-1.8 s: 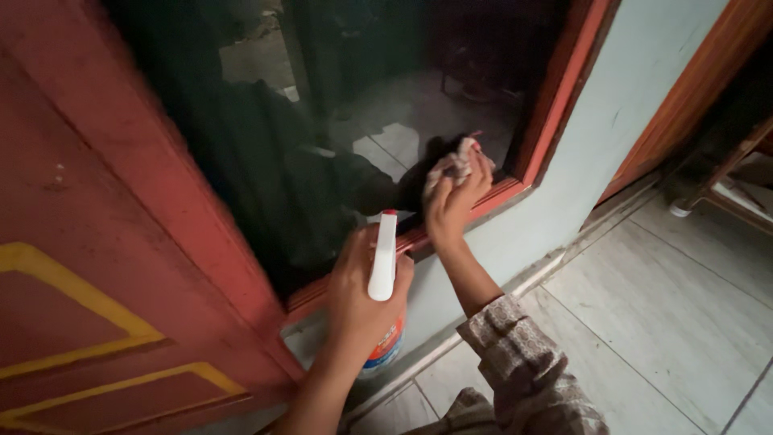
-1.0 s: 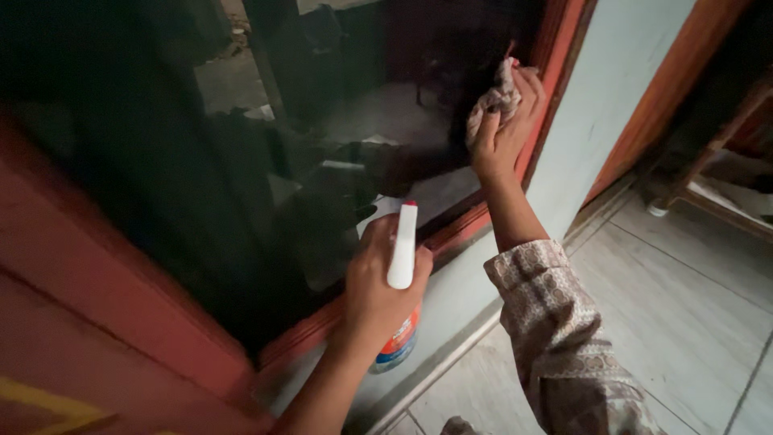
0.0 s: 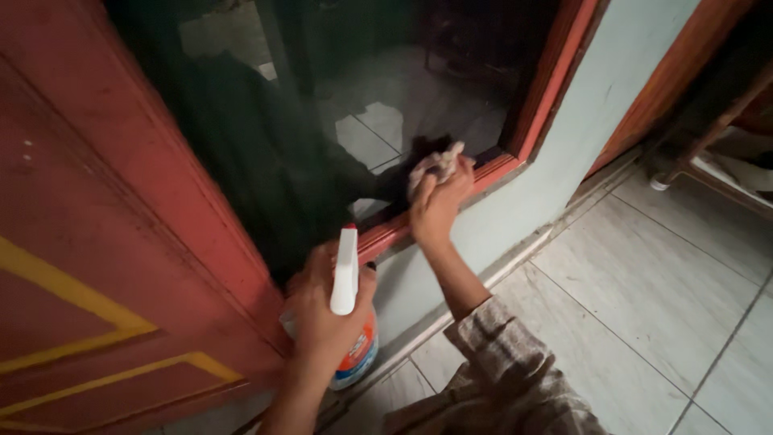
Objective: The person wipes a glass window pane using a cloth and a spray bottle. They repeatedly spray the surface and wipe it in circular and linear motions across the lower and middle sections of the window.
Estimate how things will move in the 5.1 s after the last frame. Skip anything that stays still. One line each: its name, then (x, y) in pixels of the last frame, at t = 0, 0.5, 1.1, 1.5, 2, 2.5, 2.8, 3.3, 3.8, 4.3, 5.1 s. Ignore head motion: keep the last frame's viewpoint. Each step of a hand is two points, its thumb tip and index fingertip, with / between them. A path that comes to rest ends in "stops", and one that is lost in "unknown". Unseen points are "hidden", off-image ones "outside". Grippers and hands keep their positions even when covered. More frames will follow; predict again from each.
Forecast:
spray bottle with orange label: (356, 342) (326, 361) (296, 376) (284, 395) (247, 411) (261, 402) (270, 404) (269, 401) (281, 393) (288, 398) (277, 406)
crumpled patterned cloth: (436, 168) (402, 177) (336, 179) (256, 119) (267, 210) (290, 252) (346, 226) (327, 242) (343, 241) (421, 192) (313, 261)
left hand: (363, 269)/(350, 245) (330, 290)/(310, 270) (297, 306)/(270, 274) (280, 321)/(256, 291) (237, 336)/(204, 312) (246, 331)/(220, 309) (260, 332)/(236, 310) (258, 330)/(233, 309) (271, 324)/(248, 308) (282, 328)/(258, 296) (270, 332)/(245, 320)
right hand: (429, 177)/(455, 157) (406, 181)/(410, 153) (333, 200)/(345, 160) (252, 152)/(233, 95) (261, 248)/(226, 227) (288, 290)/(252, 285) (346, 249)/(312, 248) (319, 274)/(300, 255) (340, 267)/(322, 250) (419, 209)/(415, 194) (296, 286)/(300, 264)

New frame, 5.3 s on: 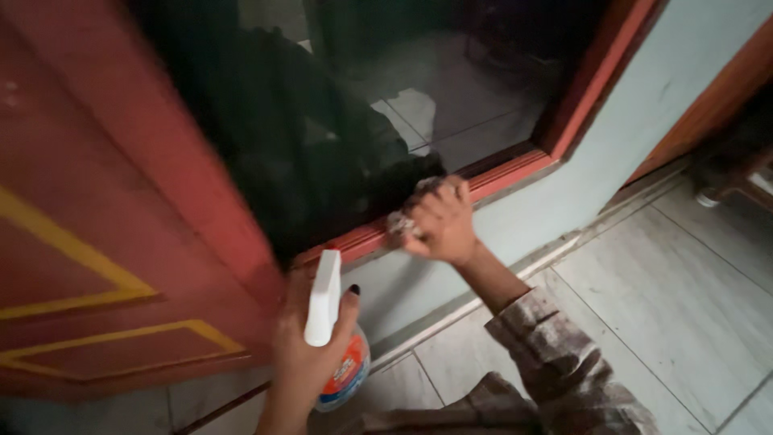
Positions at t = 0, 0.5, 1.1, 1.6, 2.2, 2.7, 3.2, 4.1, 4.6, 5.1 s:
spray bottle with orange label: (344, 360) (426, 316) (463, 299) (455, 302) (436, 297) (437, 309) (436, 298) (444, 302) (441, 302) (451, 309)
crumpled patterned cloth: (417, 209) (536, 164) (511, 177) (580, 149) (498, 164) (547, 97) (529, 140) (618, 56) (524, 139) (557, 137)
left hand: (351, 297)/(327, 270) (443, 257)/(431, 225) (480, 243)/(468, 209) (475, 249)/(465, 220) (451, 237)/(440, 207) (454, 247)/(440, 219) (452, 239)/(439, 202) (460, 247)/(447, 211) (456, 247)/(445, 213) (467, 256)/(458, 220)
right hand: (397, 234)/(411, 213) (528, 175)/(538, 161) (495, 205)/(501, 180) (573, 164)/(585, 141) (483, 180)/(501, 158) (551, 99)/(574, 83) (527, 145)/(548, 134) (617, 66)/(651, 43) (519, 151)/(546, 129) (557, 152)/(574, 125)

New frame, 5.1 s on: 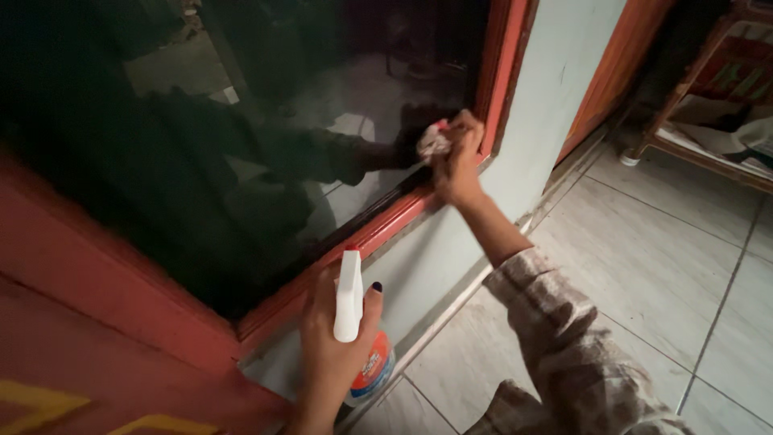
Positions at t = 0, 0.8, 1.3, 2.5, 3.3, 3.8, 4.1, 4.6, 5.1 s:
spray bottle with orange label: (371, 355) (338, 366) (365, 366) (291, 422) outside outside (303, 419) (340, 386) (376, 370)
crumpled patterned cloth: (437, 140) (397, 201) (412, 197) (333, 255) (275, 297) (333, 254) (399, 191) (361, 239) (434, 179)
left hand: (373, 292)/(352, 259) (335, 303)/(309, 275) (369, 301)/(348, 279) (285, 355)/(256, 323) (250, 407)/(219, 382) (271, 384)/(249, 367) (300, 349)/(273, 316) (339, 320)/(317, 291) (378, 308)/(357, 278)
right hand: (443, 154)/(447, 126) (391, 228)/(382, 211) (411, 220)/(402, 205) (341, 274)/(323, 262) (281, 322)/(249, 317) (334, 275)/(322, 271) (402, 218)/(392, 197) (356, 275)/(348, 249) (436, 198)/(432, 175)

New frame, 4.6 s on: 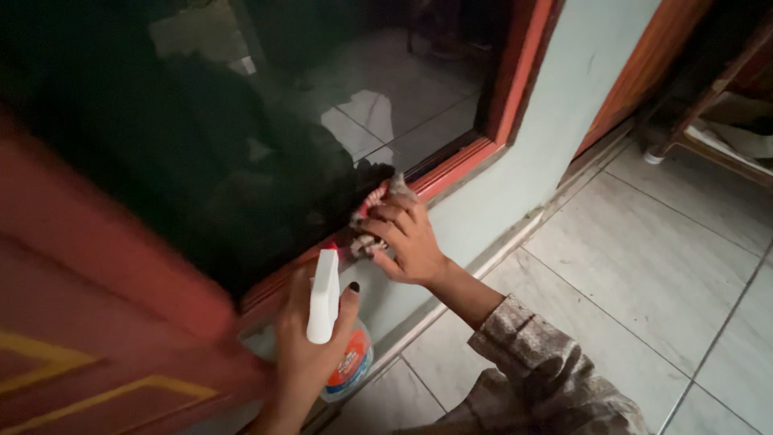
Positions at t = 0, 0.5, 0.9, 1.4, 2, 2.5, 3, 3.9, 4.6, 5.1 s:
spray bottle with orange label: (347, 355) (384, 344) (365, 349) (349, 349) (366, 344) (353, 354) (310, 398) (266, 431) (283, 415) (298, 401)
crumpled patterned cloth: (378, 215) (458, 161) (475, 156) (380, 228) (442, 181) (464, 162) (466, 161) (285, 263) (386, 190) (316, 248)
left hand: (351, 292)/(331, 261) (390, 284)/(372, 253) (372, 289)/(351, 259) (351, 284)/(330, 254) (373, 285)/(351, 259) (360, 294)/(339, 263) (314, 326)/(289, 295) (261, 369)/(237, 356) (278, 350)/(256, 326) (296, 339)/(273, 311)
right hand: (370, 250)/(365, 224) (458, 181)/(456, 157) (471, 174)/(486, 151) (371, 258)/(383, 235) (443, 198)/(447, 177) (453, 181)/(465, 156) (467, 177)/(467, 154) (282, 293)/(258, 275) (385, 211)/(383, 191) (320, 274)/(303, 253)

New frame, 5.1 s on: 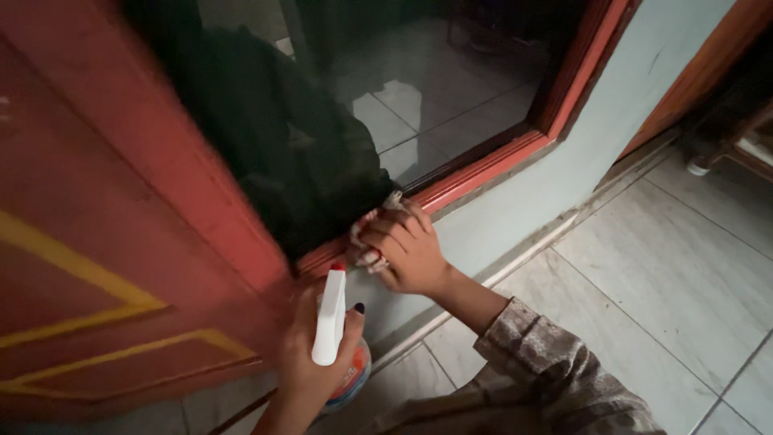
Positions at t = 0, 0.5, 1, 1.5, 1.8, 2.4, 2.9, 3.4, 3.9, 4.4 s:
spray bottle with orange label: (350, 371) (403, 335) (419, 334) (389, 348) (410, 345) (402, 342) (358, 350) (342, 365) (343, 334) (337, 285)
crumpled patterned cloth: (374, 232) (469, 187) (526, 154) (456, 194) (465, 198) (516, 164) (401, 211) (409, 143) (470, 119) (402, 126)
left hand: (351, 314)/(333, 285) (412, 279)/(398, 252) (425, 277)/(414, 245) (396, 287)/(379, 261) (418, 288)/(405, 257) (410, 284)/(392, 256) (362, 284)/(339, 245) (349, 291)/(331, 260) (354, 251)/(337, 215) (373, 209)/(343, 149)
right hand: (375, 257)/(363, 236) (464, 204)/(467, 183) (519, 161)/(537, 139) (447, 213)/(452, 192) (457, 223)/(464, 208) (508, 182)/(514, 155) (393, 235)/(394, 205) (406, 140)/(419, 124) (468, 119)/(477, 114) (359, 162)/(395, 117)

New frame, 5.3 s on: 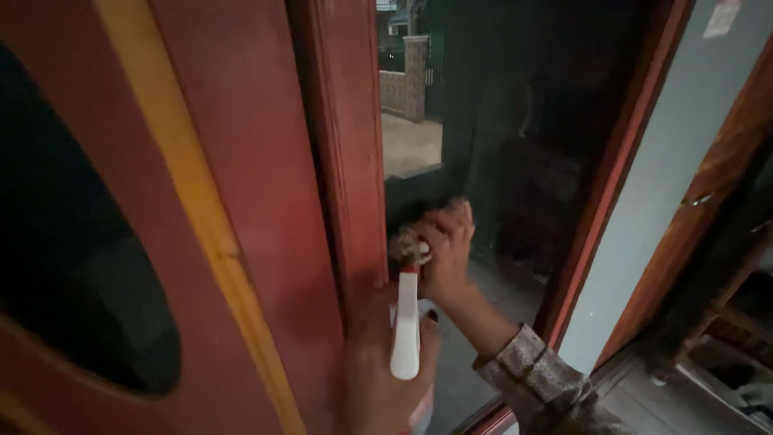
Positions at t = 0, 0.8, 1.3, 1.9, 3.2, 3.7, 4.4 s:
spray bottle with orange label: (408, 369) (410, 304) (419, 172) (355, 162) (358, 227) (337, 243) (333, 248)
crumpled patterned cloth: (420, 239) (439, 175) (479, 86) (394, 61) (477, 23) (437, 90) outside
left hand: (423, 318)/(402, 287) (433, 214)/(426, 189) (448, 49)/(431, 40) outside/(369, 9) (382, 103)/(370, 68) (344, 134)/(330, 98) (348, 132)/(333, 104)
right hand: (399, 248)/(417, 222) (405, 204)/(416, 179) (467, 100)/(486, 68) (368, 121)/(382, 69) (447, 73)/(454, 28) (422, 134)/(418, 89) outside

